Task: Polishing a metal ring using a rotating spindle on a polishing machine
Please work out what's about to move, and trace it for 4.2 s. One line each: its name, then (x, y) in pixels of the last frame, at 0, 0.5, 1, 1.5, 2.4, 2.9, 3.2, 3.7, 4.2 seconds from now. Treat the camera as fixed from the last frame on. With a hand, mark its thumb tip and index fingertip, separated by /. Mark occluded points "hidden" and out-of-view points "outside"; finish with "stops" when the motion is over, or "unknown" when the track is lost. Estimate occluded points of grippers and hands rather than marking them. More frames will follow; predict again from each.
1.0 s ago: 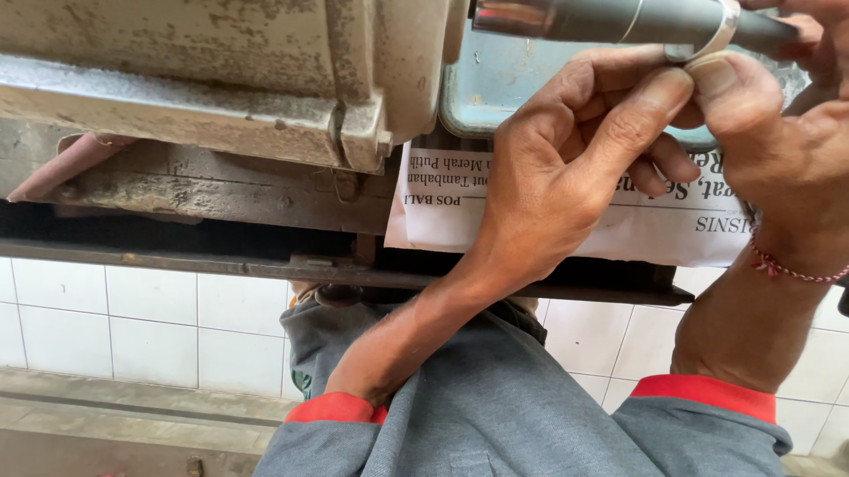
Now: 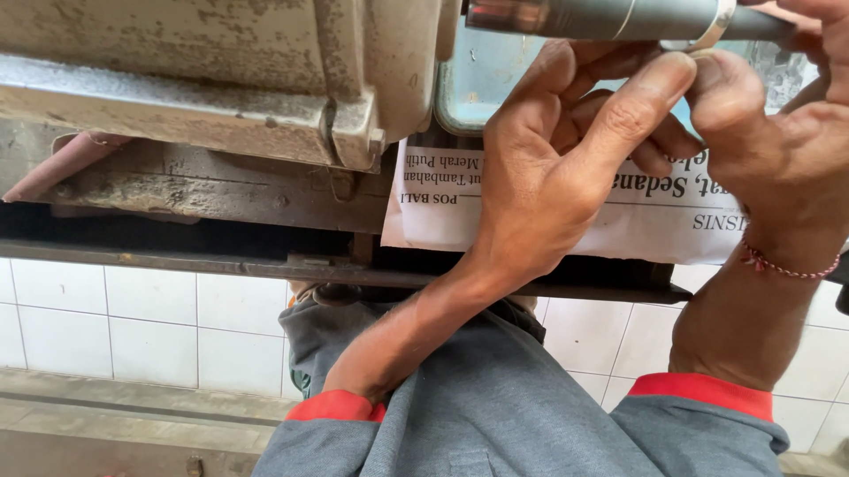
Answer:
silver metal ring: (712, 25) (712, 25) (711, 22) (703, 22) (759, 45) (775, 97) (796, 117) (785, 127) (769, 122)
left hand: (672, 76)/(672, 63) (673, 75)/(672, 69) (674, 77)/(672, 53) (669, 73)/(672, 59) (729, 100)/(739, 64) (749, 139)/(760, 67) (743, 149)/(783, 99) (704, 162)/(777, 123) (684, 160)/(754, 115)
right hand: (727, 54)/(761, 7) (733, 48)/(749, 16) (729, 57)/(749, 9) (726, 50)/(745, 4) (770, 84)/(764, 28) (780, 107)/(808, 53) (770, 107)/(800, 77) (773, 103)/(748, 106) (755, 112)/(752, 103)

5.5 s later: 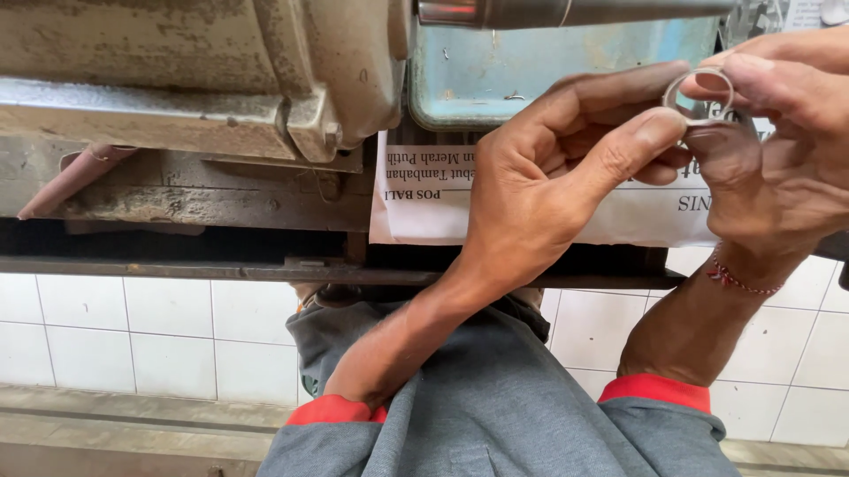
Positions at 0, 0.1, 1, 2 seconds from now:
silver metal ring: (699, 97) (697, 99) (715, 42) (678, 5)
left hand: (663, 128)/(675, 75) (662, 128)/(673, 84) (669, 101)/(683, 61) (632, 77)/(650, 46)
right hand: (703, 103)/(731, 69) (693, 104)/(730, 64) (717, 47)/(757, 10) (701, 17)/outside

